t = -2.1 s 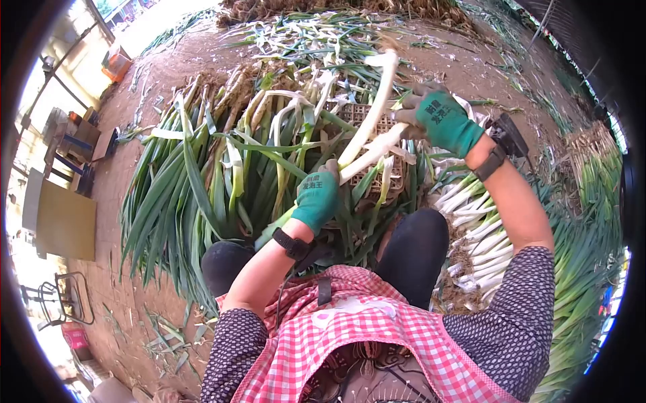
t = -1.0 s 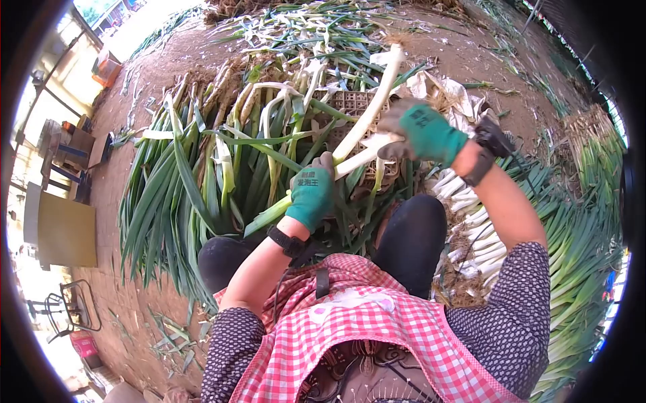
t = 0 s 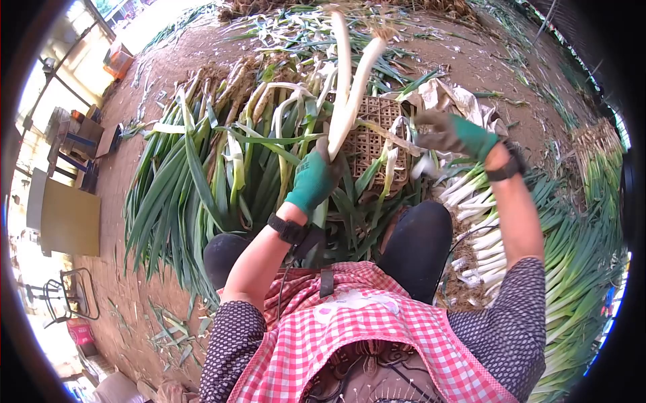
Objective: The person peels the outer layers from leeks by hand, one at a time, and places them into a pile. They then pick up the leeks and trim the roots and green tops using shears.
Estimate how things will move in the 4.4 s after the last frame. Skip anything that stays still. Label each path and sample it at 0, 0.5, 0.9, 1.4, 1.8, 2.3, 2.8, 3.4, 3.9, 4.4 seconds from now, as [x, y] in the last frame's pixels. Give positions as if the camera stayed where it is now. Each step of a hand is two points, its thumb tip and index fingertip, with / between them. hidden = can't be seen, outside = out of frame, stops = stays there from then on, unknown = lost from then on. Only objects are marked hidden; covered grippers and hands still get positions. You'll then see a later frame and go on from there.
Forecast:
pair of leeks: [334, 146] [339, 144] [344, 137] [576, 197] [540, 325] [542, 245] hidden hidden hidden hidden
pair of leeks: hidden hidden hidden hidden hidden [299, 136] [299, 136] [308, 150] [283, 152] [331, 102]
left hand: [342, 155]/[331, 146] [352, 154]/[352, 143] [355, 149]/[351, 134] [503, 131]/[520, 100] [331, 172]/[328, 151] [316, 161]/[313, 151] [296, 153]/[283, 147] [304, 153]/[294, 151] [283, 124]/[278, 114] [325, 71]/[332, 69]
right hand: [420, 145]/[413, 119] [421, 67]/[408, 68] [416, 158]/[406, 127] [567, 224]/[572, 220] [540, 314]/[544, 315] [534, 241]/[541, 241] [331, 125]/[329, 126] [319, 133]/[320, 137] [381, 87]/[384, 94] [332, 84]/[333, 79]

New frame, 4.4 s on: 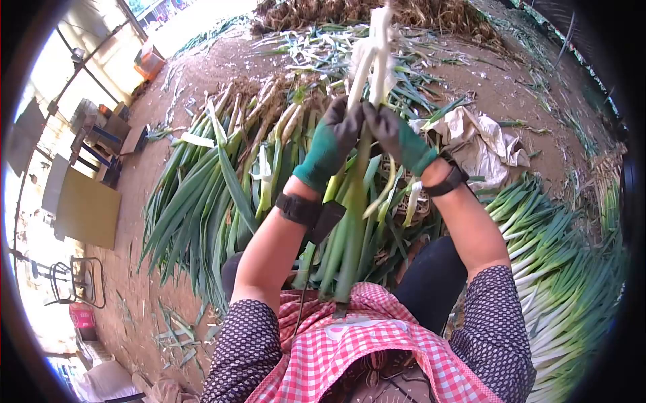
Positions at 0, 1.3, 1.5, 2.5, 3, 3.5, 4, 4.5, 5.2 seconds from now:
pair of leeks: [361, 136] [390, 173] [389, 170] [321, 196] [328, 201] [284, 198] [258, 216] [262, 207] [266, 204]
handful of leek leaves and peelings: hidden hidden hidden [381, 178] [365, 171] [467, 192] hidden hidden hidden
handful of green leaf scraps: hidden hidden hidden hidden hidden hidden [363, 247] [377, 252] [372, 259]
left hand: [357, 105]/[364, 103] [397, 177]/[397, 155] [399, 177]/[402, 157] [327, 175]/[327, 178] [335, 188]/[338, 190] [282, 173]/[288, 172] [249, 183]/[260, 182] stops
right hand: [363, 118]/[364, 111] [460, 133]/[450, 113] [417, 162]/[405, 140] [404, 138]/[411, 127] [352, 166]/[349, 170] [472, 201]/[465, 197] [357, 167]/[357, 156] [367, 258]/[369, 251] [369, 264]/[370, 263]

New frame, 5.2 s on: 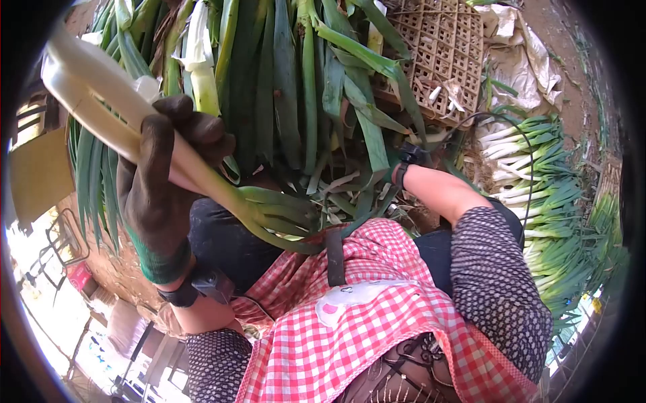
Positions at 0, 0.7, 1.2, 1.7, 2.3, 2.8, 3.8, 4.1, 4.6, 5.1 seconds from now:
pair of leeks: [192, 169] [176, 230] [248, 204] [537, 273] [528, 312] [546, 289] hidden hidden hidden hidden
handful of green leaf scraps: [384, 166] [568, 35] hidden hidden hidden hidden hidden hidden hidden hidden
spray gun with hose: hidden hidden hidden hidden hidden hidden [585, 158] outside [415, 119] [375, 94]
left hand: [146, 122]/[178, 101] [134, 165]/[156, 131] [286, 181]/[293, 138] [529, 306]/[564, 292] [506, 175]/[508, 140] [400, 185]/[407, 162] [561, 253]/[552, 237] [456, 320]/[465, 295] [379, 315]/[388, 283] [128, 157]/[126, 155]
right hand: [375, 167]/[376, 164] [554, 61]/[548, 33] [364, 233]/[306, 234] [559, 270]/[563, 266] [530, 307]/[527, 312] [534, 283]/[542, 289] [458, 324]/[451, 309] [455, 332]/[472, 309] [411, 196]/[383, 177] [353, 130]/[364, 114]

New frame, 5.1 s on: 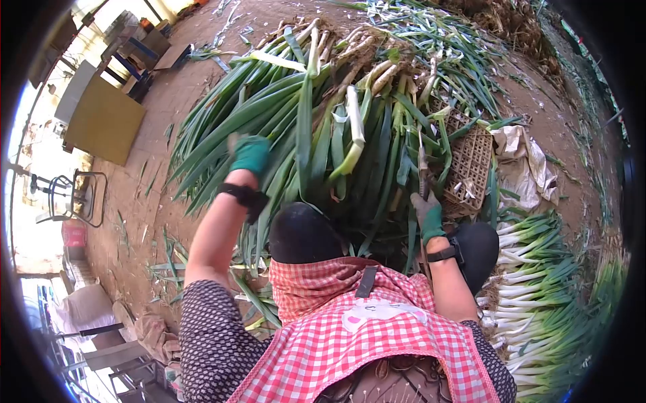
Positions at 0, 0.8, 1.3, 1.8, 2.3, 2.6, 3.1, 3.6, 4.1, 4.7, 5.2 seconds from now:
spray gun with hose: [424, 181] [452, 156] [451, 174] [451, 174] [451, 174] [451, 174] [451, 174] [451, 174] [451, 174] [451, 174] hidden
bunch of unpeeled leeks: [368, 136] [368, 136] [368, 136] [368, 136] [356, 146] [346, 150] [361, 151] [361, 151] [361, 151] [366, 153] [387, 170]
left hand: [264, 153]/[260, 152] [240, 165]/[230, 164] [256, 218]/[253, 209] [258, 222]/[254, 215] [259, 234]/[255, 229] [251, 230]/[248, 224] [250, 249]/[248, 241] [262, 196]/[256, 188] [366, 220]/[355, 211] [360, 226]/[359, 216] [386, 234]/[387, 228]
right hand: [414, 193]/[419, 189] [445, 166]/[461, 167] [420, 192]/[418, 194] [374, 216]/[376, 214] [367, 198]/[369, 198] [360, 199]/[362, 198] [389, 197]/[389, 196] [346, 204]/[343, 206] [413, 198]/[407, 203] [385, 188]/[375, 189] [386, 195]/[372, 193]

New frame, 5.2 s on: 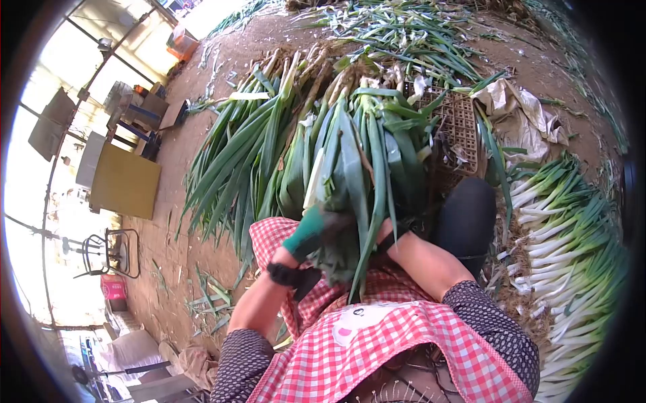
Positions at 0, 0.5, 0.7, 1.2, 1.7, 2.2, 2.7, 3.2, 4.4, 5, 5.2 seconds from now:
spray gun with hose: hidden hidden hidden [437, 202] [451, 158] [467, 170] [441, 184] [450, 188] [452, 188] [491, 158] [491, 154]
bunch of unpeeled leeks: [353, 161] [351, 189] [352, 188] [356, 162] stops
single leek with muddy roots: hidden hidden hidden [395, 153] [398, 159] [400, 160] [418, 155] [418, 154] [435, 157] stops
left hand: [350, 217]/[353, 212] [293, 285]/[292, 282] [292, 294]/[289, 295] [347, 222]/[341, 195] [415, 194]/[408, 198] [415, 202]/[403, 201] [423, 203]/[430, 193] [414, 161]/[422, 156] [429, 171]/[433, 169] [434, 179]/[432, 179] [427, 190]/[422, 187]
right hand: [357, 185]/[344, 186] [373, 280]/[373, 279] [404, 258]/[397, 248] [425, 191]/[437, 181] [465, 177]/[459, 181] [479, 199]/[474, 201] [445, 211]/[453, 207] [442, 192]/[451, 177] [447, 205]/[456, 205] [480, 169]/[482, 181] [481, 165]/[481, 176]

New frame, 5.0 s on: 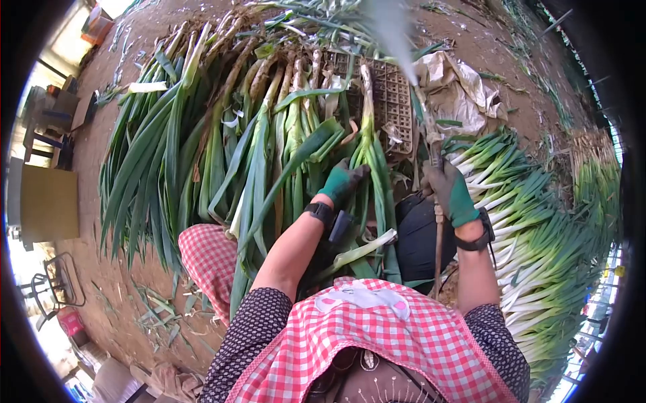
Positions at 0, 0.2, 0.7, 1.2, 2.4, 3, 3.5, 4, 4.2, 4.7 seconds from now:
spray gun with hose: [434, 146] [436, 144] [428, 155] [400, 158] [384, 199] [392, 197] [385, 182] [384, 174] [380, 156] [386, 187]
left hand: [369, 166]/[364, 164] [359, 175]/[352, 170] [362, 177]/[347, 173] [361, 176]/[351, 178] [364, 167]/[360, 165] [373, 165]/[367, 162] [352, 156]/[360, 159] [357, 163]/[357, 164] [354, 175]/[350, 162] [359, 158]/[357, 168]
right hand: [425, 164]/[426, 175] [429, 163]/[427, 173] [424, 180]/[415, 171] [401, 196]/[389, 185] [380, 216]/[395, 210] [387, 217]/[404, 213] [381, 200]/[398, 196] [379, 189]/[394, 188] [374, 166]/[390, 167] [384, 203]/[400, 200]

